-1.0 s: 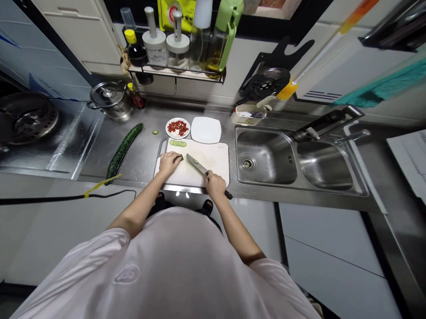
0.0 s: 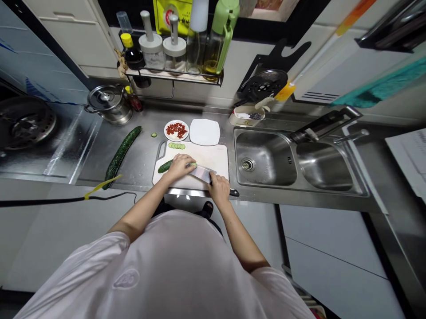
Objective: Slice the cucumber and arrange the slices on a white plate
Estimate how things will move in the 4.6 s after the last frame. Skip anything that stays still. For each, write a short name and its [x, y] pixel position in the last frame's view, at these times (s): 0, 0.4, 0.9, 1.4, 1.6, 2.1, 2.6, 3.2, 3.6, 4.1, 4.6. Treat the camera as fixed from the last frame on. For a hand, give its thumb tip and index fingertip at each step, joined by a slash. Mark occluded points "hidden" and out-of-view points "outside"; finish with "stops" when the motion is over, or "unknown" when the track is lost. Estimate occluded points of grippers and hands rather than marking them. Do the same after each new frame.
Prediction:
kitchen knife: [206, 176] [206, 176] [208, 173] [210, 173] [210, 173] [208, 172] [200, 170] [192, 167] [189, 166] [188, 167] [190, 172]
short cut cucumber piece: [166, 167] [166, 167] [166, 167] [166, 167] [166, 167] [166, 167] [176, 161] stops
thin cucumber slice: [193, 165] [189, 157] [185, 147] stops
left hand: [195, 166]/[196, 163] [188, 157]/[188, 156] [183, 148]/[184, 146] [182, 147]/[184, 145] [182, 147]/[184, 146] [175, 152]/[177, 150] [173, 158]/[173, 158] [178, 160]/[179, 159] stops
right hand: [209, 183]/[211, 173] [212, 183]/[213, 175] [213, 181]/[215, 174] [214, 180]/[216, 174] [214, 180]/[216, 174] [212, 179]/[213, 174] [205, 176]/[205, 174] [195, 173]/[196, 174] [193, 173]/[193, 174] [193, 174]/[193, 175] [196, 180]/[195, 180]

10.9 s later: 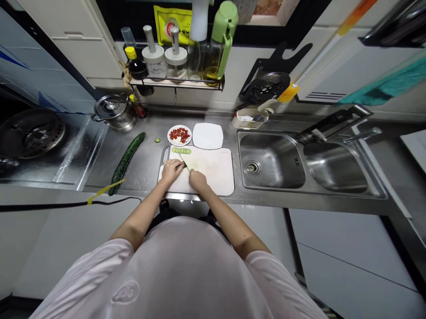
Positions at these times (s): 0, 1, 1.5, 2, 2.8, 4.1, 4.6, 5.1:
kitchen knife: [187, 167] [202, 174] [205, 176] [206, 179] [209, 178] [202, 175] [200, 169] [194, 171]
thin cucumber slice: hidden [194, 165] [193, 165] [192, 161] [191, 152] stops
left hand: [183, 166]/[184, 165] [182, 165]/[183, 163] [191, 166]/[190, 160] [191, 161]/[190, 159] [188, 152]/[190, 150] [173, 162]/[173, 161] [178, 163]/[178, 162] [183, 165]/[184, 164]
right hand: [194, 177]/[191, 176] [207, 181]/[208, 180] [210, 185]/[211, 173] [214, 189]/[215, 179] [215, 189]/[216, 180] [209, 183]/[210, 178] [205, 179]/[205, 178] [199, 179]/[200, 181]

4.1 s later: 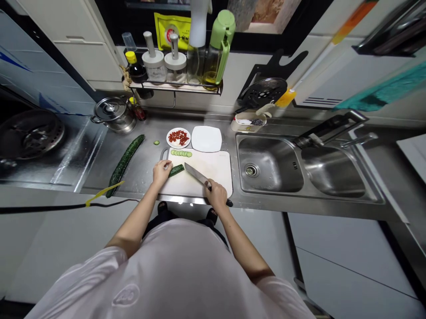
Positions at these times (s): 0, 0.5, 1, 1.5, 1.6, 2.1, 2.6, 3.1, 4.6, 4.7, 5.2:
kitchen knife: [200, 177] [199, 172] [192, 174] [190, 174] [190, 174] [191, 178] [189, 174] [187, 171] [187, 171] [186, 171] [188, 176]
left hand: [171, 164]/[172, 163] [176, 166]/[177, 165] [181, 168]/[182, 166] stops
right hand: [207, 186]/[208, 181] [203, 181]/[203, 181] [197, 182]/[198, 183] [195, 182]/[195, 183] [195, 182]/[195, 183] [197, 187]/[196, 187] [195, 183]/[194, 183] [193, 180]/[191, 180] [193, 181]/[190, 180] [193, 181]/[191, 180] [195, 185]/[192, 184]

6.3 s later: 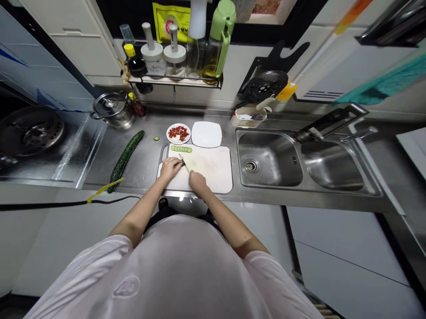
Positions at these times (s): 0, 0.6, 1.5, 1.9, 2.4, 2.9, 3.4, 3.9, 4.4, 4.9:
kitchen knife: [187, 167] [190, 173] [188, 170] [191, 175] [196, 172] [197, 170] [198, 174] [205, 173] [207, 171] [210, 169]
thin cucumber slice: hidden hidden hidden hidden [190, 163] [190, 158] [187, 160] [188, 153] [193, 150] [192, 150]
left hand: [182, 164]/[183, 163] [182, 164]/[183, 163] [181, 164]/[183, 163] [182, 164]/[183, 163] [182, 163]/[183, 162] [180, 162]/[181, 161] [189, 161]/[188, 157] [186, 153]/[187, 151] [189, 150]/[192, 148] [186, 151]/[187, 150]
right hand: [193, 178]/[191, 176] [196, 184]/[194, 182] [194, 180]/[192, 178] [198, 185]/[196, 184] [201, 183]/[201, 183] [201, 182]/[203, 175] [204, 185]/[205, 174] [210, 186]/[212, 177] [211, 183]/[214, 176] [214, 180]/[214, 176]

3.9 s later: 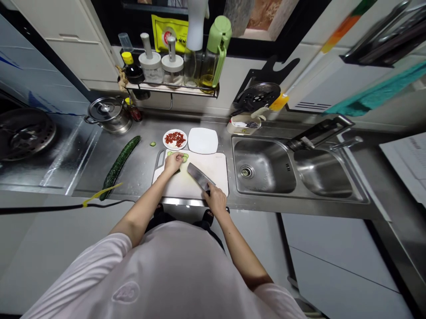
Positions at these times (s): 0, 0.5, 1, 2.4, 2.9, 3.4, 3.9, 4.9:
short cut cucumber piece: [176, 172] [176, 172] [176, 172] [149, 161] [150, 162] [150, 162] [149, 166] [149, 166]
left hand: [182, 159]/[184, 157] [185, 156]/[188, 154] [182, 157]/[183, 156] [155, 164]/[148, 161] [155, 164]/[149, 160] [155, 164]/[146, 159] [182, 160]/[182, 157] [178, 163]/[178, 162]

